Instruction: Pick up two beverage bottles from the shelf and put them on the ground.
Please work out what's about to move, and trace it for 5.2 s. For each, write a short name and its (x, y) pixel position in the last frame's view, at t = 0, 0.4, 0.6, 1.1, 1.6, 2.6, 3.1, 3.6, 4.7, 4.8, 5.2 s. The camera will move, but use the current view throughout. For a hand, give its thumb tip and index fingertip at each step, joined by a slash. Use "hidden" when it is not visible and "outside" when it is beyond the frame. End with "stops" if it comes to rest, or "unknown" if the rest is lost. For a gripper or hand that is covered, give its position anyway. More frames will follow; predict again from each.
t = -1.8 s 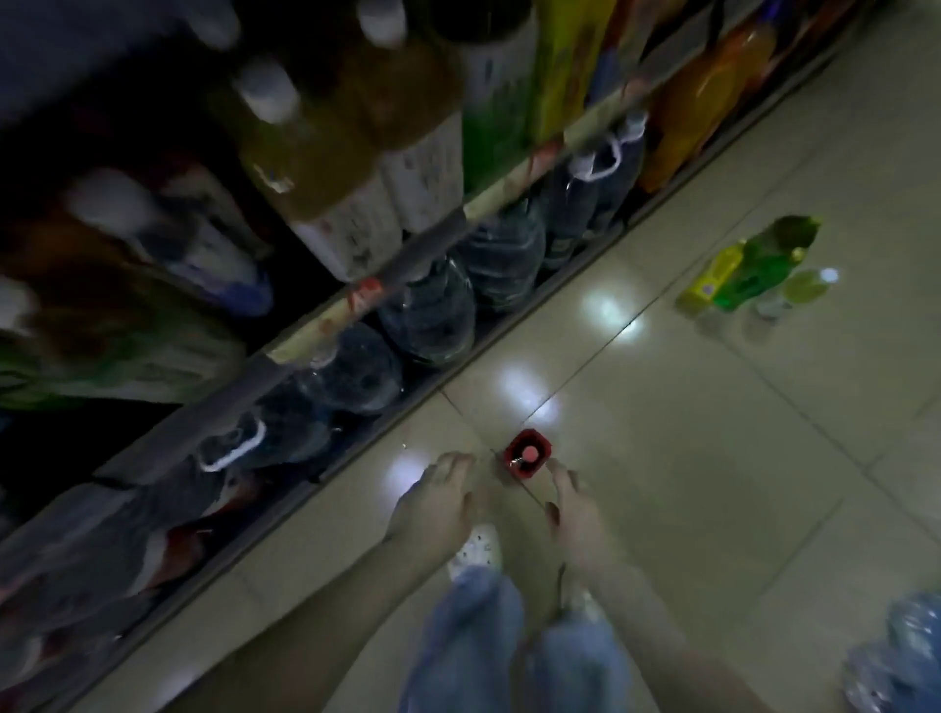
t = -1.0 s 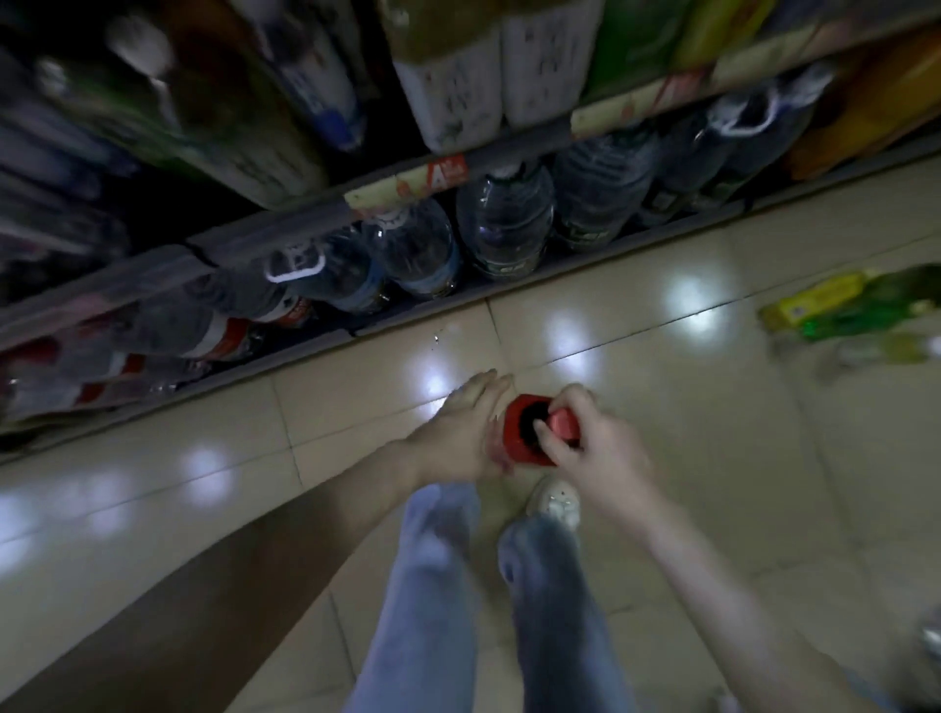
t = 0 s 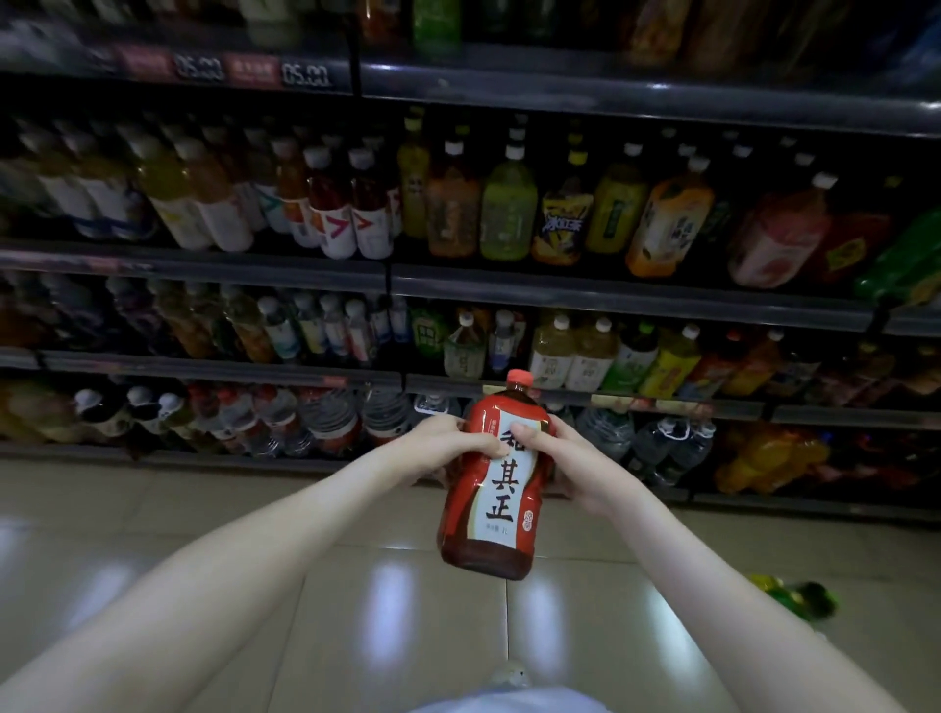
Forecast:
large red herbal tea bottle: (497, 482) (480, 477) (503, 451) (535, 399) (506, 487) hidden hidden (495, 523) (502, 463) (505, 450) (510, 403)
clear bottle with blue label and white cap: (501, 345) (501, 345) (501, 345) (501, 345) (501, 345) (501, 337) (515, 377) (456, 497) (455, 524) stops
left hand: (508, 453)/(499, 450) (499, 473)/(483, 443) (518, 458)/(506, 417) (541, 430)/(529, 390) (502, 492)/(498, 467) (477, 360)/(473, 341) (494, 409)/(479, 380) (463, 518)/(452, 498) (512, 473)/(510, 439) (517, 453)/(514, 419) (521, 405)/(510, 367)
right hand: (506, 428)/(513, 417) (514, 400)/(521, 397) (528, 382)/(539, 388) (538, 391)/(553, 386) (504, 478)/(513, 475) (491, 349)/(518, 327) (493, 387)/(523, 373) (466, 516)/(462, 477) (502, 446)/(505, 445) (505, 430)/(507, 428) (513, 420)/(521, 378)

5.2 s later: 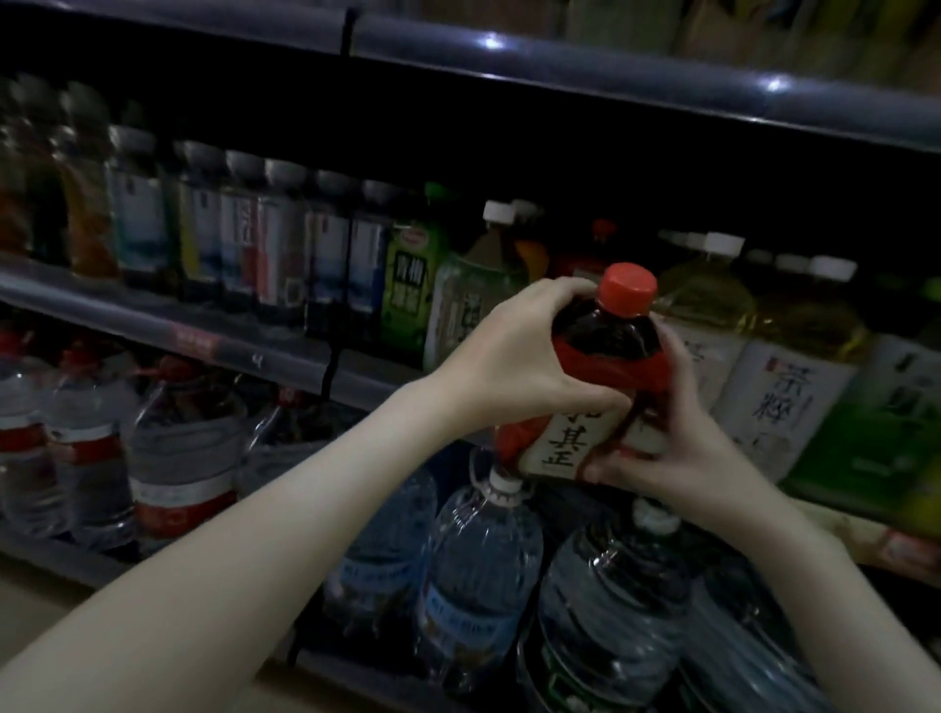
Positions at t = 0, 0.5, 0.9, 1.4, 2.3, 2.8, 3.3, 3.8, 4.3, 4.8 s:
large red herbal tea bottle: (588, 385) (605, 332) (573, 324) (564, 331) stops
clear bottle with blue label and white cap: outside outside outside outside (211, 634) hidden outside (332, 225) (358, 276) (370, 275)
small bottle with pink and blue label: (240, 235) (240, 235) (240, 235) (240, 235) (240, 235) (240, 235) (240, 235) (240, 235) (240, 235) (258, 222)
left hand: (626, 396)/(603, 282) (620, 347)/(617, 238) (594, 313)/(590, 223) (464, 451)/(486, 405) (133, 685)/(169, 594) unknown
right hand: (583, 461)/(630, 317) (596, 374)/(664, 282) (547, 345)/(622, 271) (463, 542)/(485, 478) (163, 528)/(187, 458) unknown

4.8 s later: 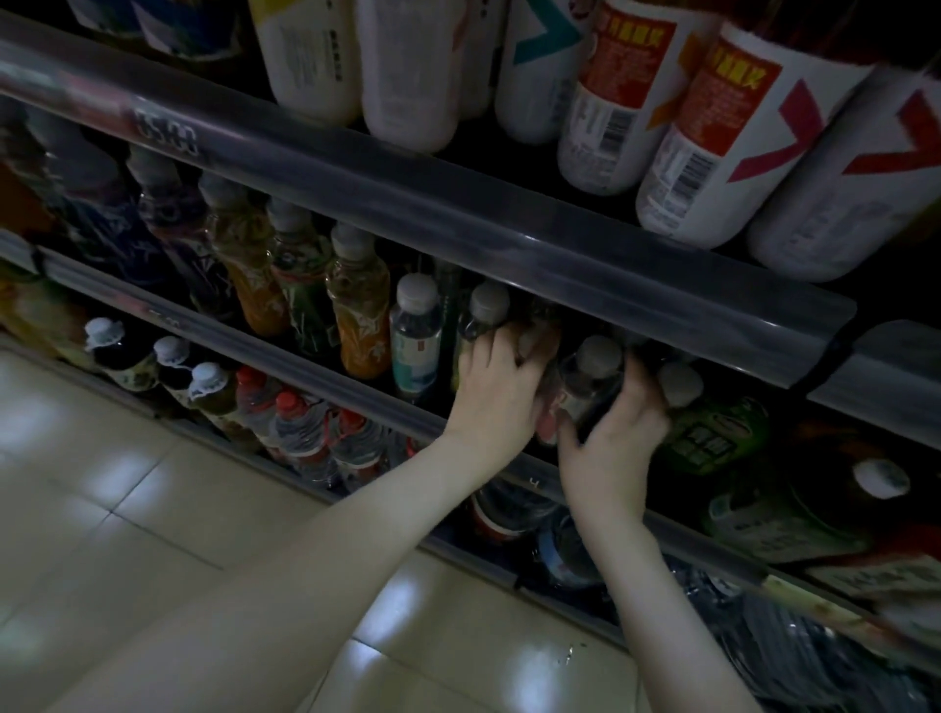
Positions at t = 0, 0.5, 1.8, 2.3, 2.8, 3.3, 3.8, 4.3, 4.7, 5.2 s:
small bottle with pink and blue label: (532, 353) (493, 405) (544, 354) (531, 377) stops
orange sports drink bottle with white cap: (359, 304) (359, 304) (359, 304) (359, 304) (359, 304) (372, 307) (374, 329) (369, 351) (392, 369) (333, 367)
green sports drink bottle with white cap: (304, 282) (304, 282) (304, 282) (304, 282) (304, 282) (304, 282) (309, 281) (260, 311) (372, 294) (356, 291)
left hand: (536, 397)/(537, 334) (493, 418)/(482, 363) (536, 395)/(528, 313) (406, 346)/(405, 285) (304, 387)/(302, 305) (288, 332)/(280, 257) (313, 312)/(267, 238) (274, 333)/(228, 266) (359, 318)/(343, 243) (215, 301)/(202, 237)
right hand: (561, 416)/(628, 354) (555, 414)/(619, 366) (544, 404)/(600, 338) (437, 392)/(447, 306) (341, 401)/(351, 304) (320, 298)/(400, 272) (313, 321)/(374, 303) (310, 342)/(366, 317) (312, 354)/(398, 326) (237, 345)/(330, 318)

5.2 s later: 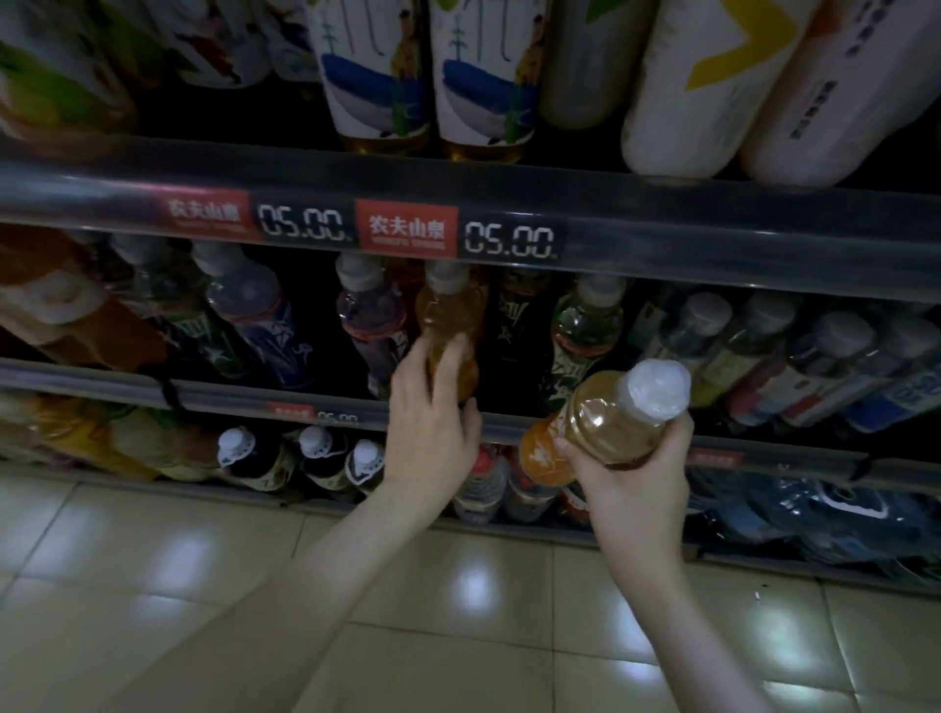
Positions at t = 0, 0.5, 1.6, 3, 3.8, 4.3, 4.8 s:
orange sports drink bottle with white cap: (603, 423) (459, 405) (390, 328) stops
purple sports drink bottle with white cap: (373, 323) (377, 305) (227, 387) (249, 384) (150, 314) (181, 293) (164, 301)
green sports drink bottle with white cap: (179, 306) (179, 306) (179, 306) (191, 296) outside (50, 390) (117, 394)
left hand: (466, 394)/(454, 333) (400, 335)/(337, 285) (248, 391)/(210, 350) (219, 325)/(157, 296) (40, 382)/outside (79, 398)/(20, 360) (148, 405)/(94, 362)
right hand: (558, 441)/(641, 382) (406, 424)/(485, 374) (348, 348)/(410, 305) (225, 419)/(259, 383) (123, 343)/(170, 303) (151, 326)/(212, 313) (152, 433)/(122, 370)

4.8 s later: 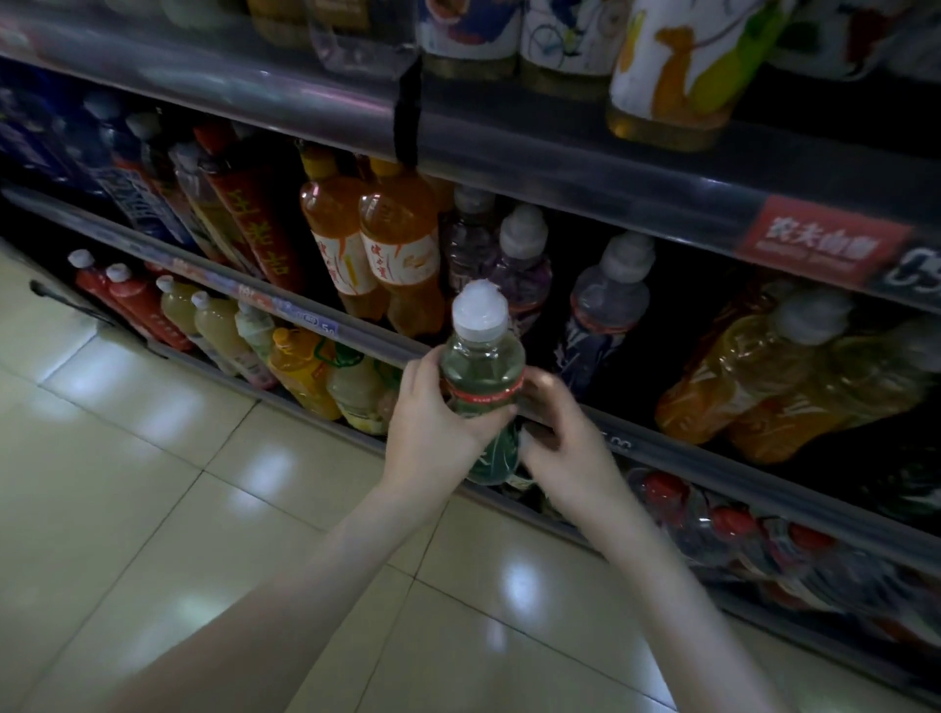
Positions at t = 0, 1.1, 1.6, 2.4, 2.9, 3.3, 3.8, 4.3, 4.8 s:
purple sports drink bottle with white cap: (516, 276) (516, 276) (516, 276) (530, 283) (526, 296) (526, 296) hidden hidden hidden
green sports drink bottle with white cap: (482, 382) outside outside hidden hidden hidden hidden hidden hidden
left hand: (518, 404)/(462, 342) (755, 413)/(767, 339) (711, 418)/(699, 344) (471, 411)/(495, 337) (458, 404)/(459, 341) outside unknown
right hand: (513, 434)/(505, 362) (894, 459)/outside (850, 471)/outside (513, 334)/(529, 329) (525, 376)/(531, 304) unknown

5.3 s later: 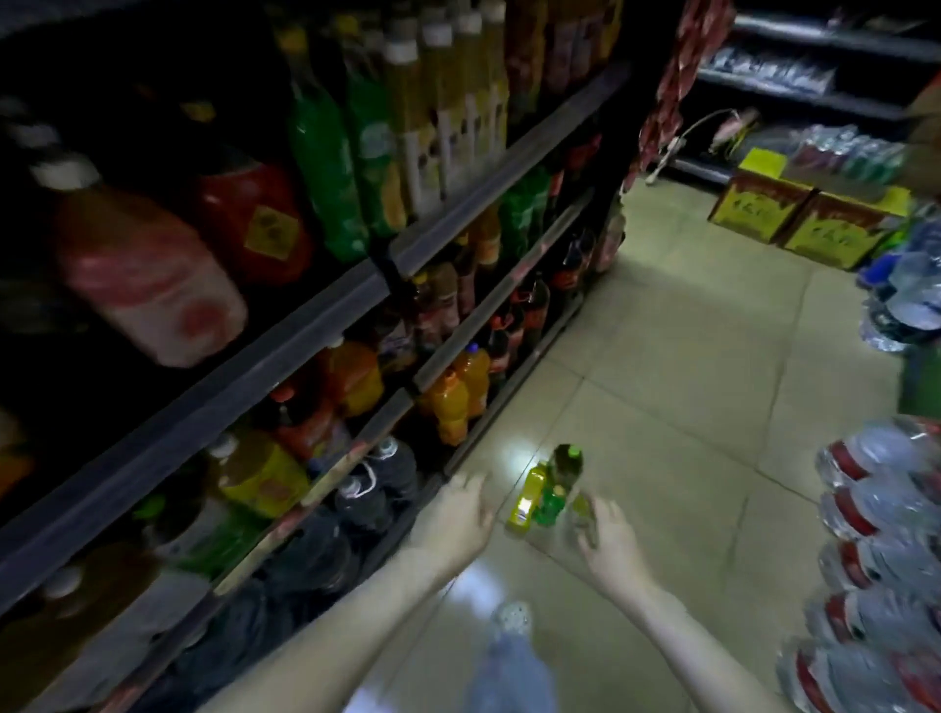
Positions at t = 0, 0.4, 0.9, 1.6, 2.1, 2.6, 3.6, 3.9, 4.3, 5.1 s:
green Sprite bottle with yellow cap: (551, 503) (551, 503) (569, 481) (680, 184) outside outside outside outside outside hidden
left hand: (487, 502)/(485, 464) (540, 462)/(536, 452) (569, 486)/(554, 455) (733, 157)/(693, 150) outside outside outside outside outside (567, 332)/(543, 334)
right hand: (585, 538)/(586, 498) (561, 499)/(563, 476) (580, 476)/(576, 463) (706, 141)/(686, 146) outside outside outside outside outside (583, 318)/(572, 321)

